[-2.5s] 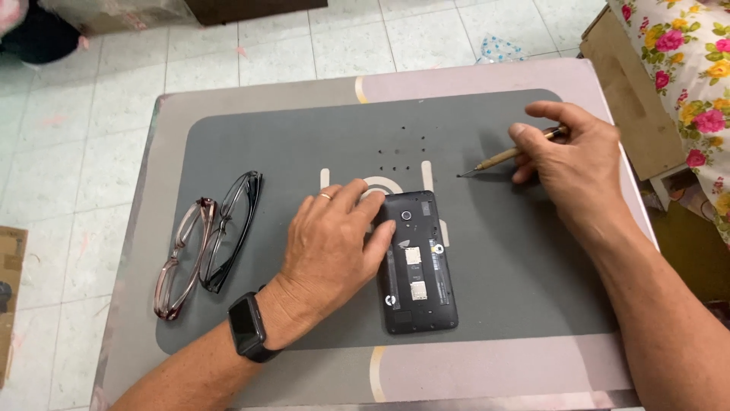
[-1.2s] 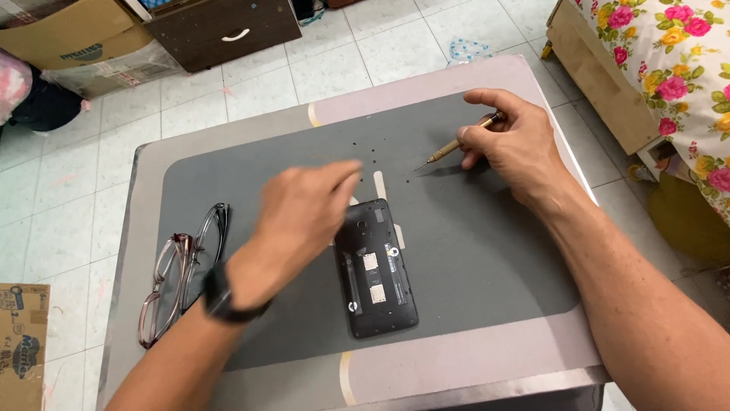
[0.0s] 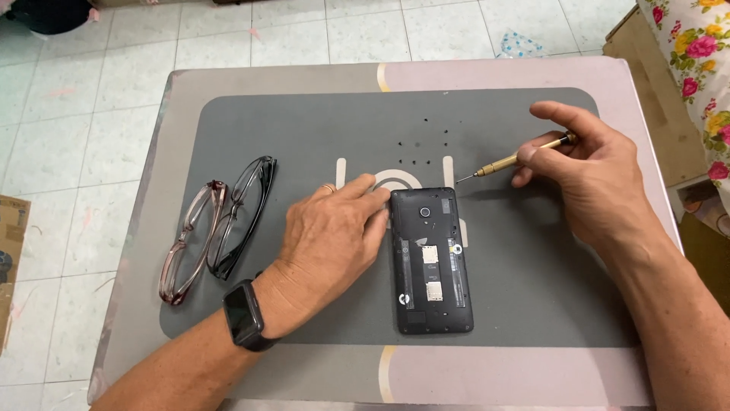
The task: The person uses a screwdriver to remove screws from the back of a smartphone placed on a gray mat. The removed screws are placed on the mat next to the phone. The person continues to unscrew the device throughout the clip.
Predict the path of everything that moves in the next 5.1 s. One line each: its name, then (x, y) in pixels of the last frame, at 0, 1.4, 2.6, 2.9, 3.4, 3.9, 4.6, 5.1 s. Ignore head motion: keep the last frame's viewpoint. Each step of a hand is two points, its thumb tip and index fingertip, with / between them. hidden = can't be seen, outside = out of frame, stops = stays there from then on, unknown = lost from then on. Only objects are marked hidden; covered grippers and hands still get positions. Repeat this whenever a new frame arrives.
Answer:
small brass precision screwdriver: (516, 158) (509, 165) (481, 161) (473, 164) (470, 170) (477, 168) (476, 172) (471, 168)
left hand: (379, 208)/(376, 213) (384, 210)/(377, 203) (383, 206)/(386, 188) (401, 210)/(409, 196) (411, 228)/(408, 207) stops
right hand: (520, 153)/(531, 108) (512, 162)/(519, 116) (460, 148)/(454, 126) (464, 155)/(445, 132) (459, 155)/(442, 126) (451, 158)/(449, 128) (477, 162)/(440, 138) (470, 157)/(438, 136)

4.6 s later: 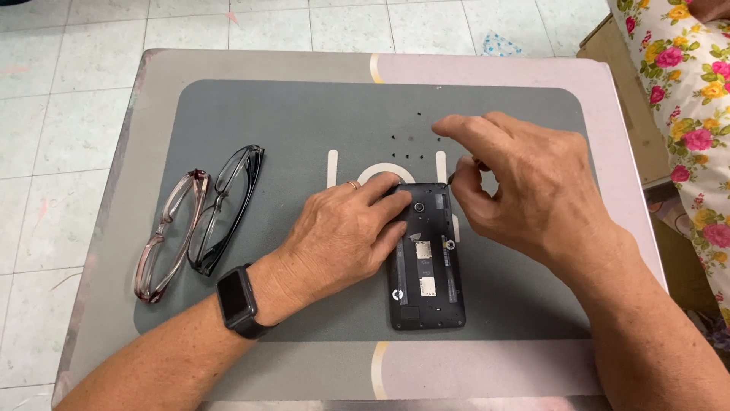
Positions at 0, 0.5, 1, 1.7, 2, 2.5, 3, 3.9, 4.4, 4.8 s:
left hand: (402, 224)/(404, 201) (402, 223)/(402, 203) (403, 224)/(404, 198) (403, 225)/(404, 199) (400, 225)/(400, 206) (418, 275)/(404, 222) (374, 201)/(325, 247) (370, 196)/(355, 236) (381, 199)/(380, 189) (391, 219)/(387, 191)
right hand: (476, 156)/(441, 130) (470, 150)/(439, 128) (462, 165)/(442, 114) (451, 158)/(446, 120) (449, 152)/(444, 121) (454, 161)/(451, 125) (467, 150)/(452, 123) (460, 151)/(461, 112) (468, 140)/(446, 119) (466, 160)/(436, 123)

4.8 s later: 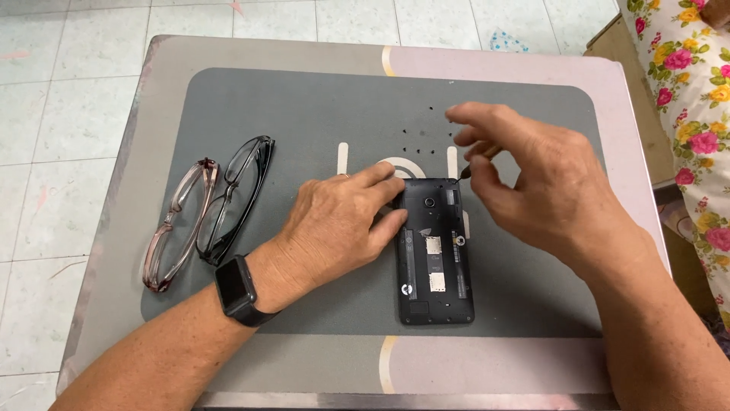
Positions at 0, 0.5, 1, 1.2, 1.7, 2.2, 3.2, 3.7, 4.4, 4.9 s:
right hand: (482, 155)/(454, 116) (477, 154)/(464, 119) (486, 161)/(455, 118) (467, 145)/(474, 117) (480, 142)/(478, 119) (475, 158)/(468, 108) (488, 158)/(451, 124) (495, 148)/(483, 152) (481, 143)/(466, 112) (487, 164)/(455, 112)

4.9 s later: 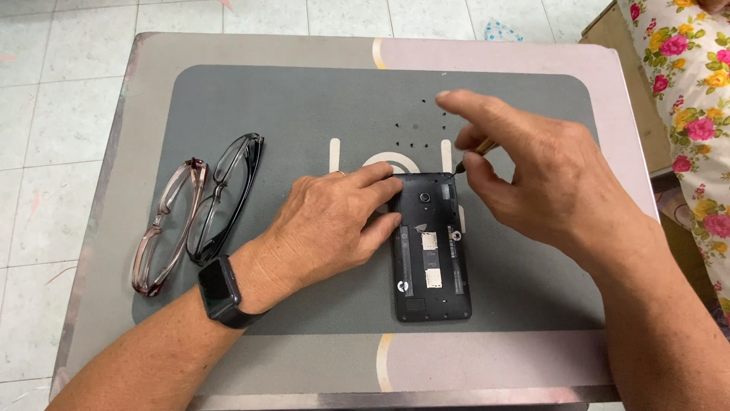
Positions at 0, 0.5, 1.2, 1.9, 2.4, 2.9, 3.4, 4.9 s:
right hand: (480, 157)/(445, 104) (479, 151)/(453, 97) (478, 151)/(447, 92) (461, 139)/(485, 141) (491, 137)/(461, 116) (481, 137)/(460, 120) (479, 144)/(445, 117) (471, 133)/(483, 137)

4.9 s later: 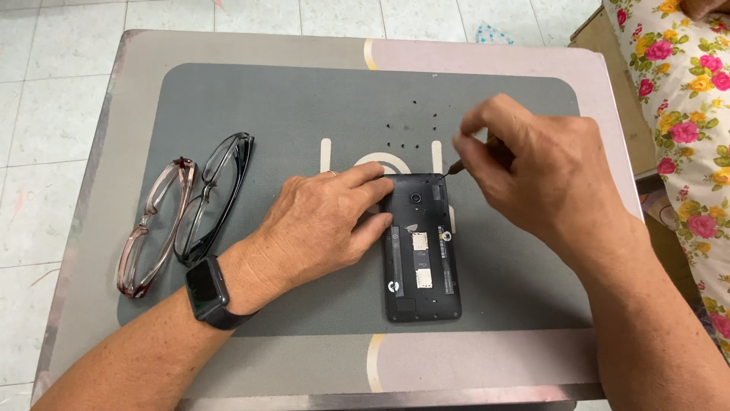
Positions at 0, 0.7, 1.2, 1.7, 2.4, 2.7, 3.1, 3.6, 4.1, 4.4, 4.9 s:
right hand: (461, 134)/(472, 137) (473, 143)/(445, 118) (466, 141)/(432, 113) (459, 140)/(440, 117) (457, 133)/(440, 110) (473, 133)/(447, 115) (453, 138)/(452, 115) (477, 131)/(451, 119) (473, 155)/(427, 120) (470, 144)/(435, 117) (463, 143)/(438, 113)

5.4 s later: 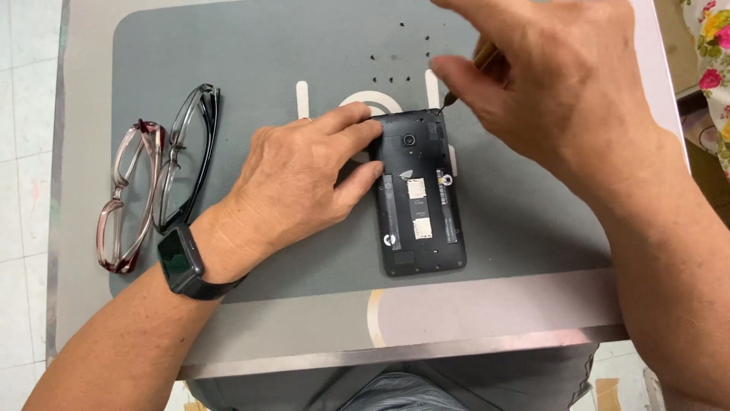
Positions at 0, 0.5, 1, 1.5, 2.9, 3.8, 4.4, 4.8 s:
left hand: (373, 165)/(374, 130) (374, 162)/(378, 127) (378, 172)/(378, 134) (381, 172)/(378, 132) (343, 153)/(377, 105) (384, 137)/(422, 115) (353, 145)/(332, 150) (351, 144)/(326, 152)
right hand: (454, 58)/(442, 9) (478, 69)/outside (457, 73)/(437, 18) (461, 71)/(424, 21) (452, 69)/(430, 27) (475, 63)/outside (482, 76)/(425, 22) (480, 72)/(425, 24)

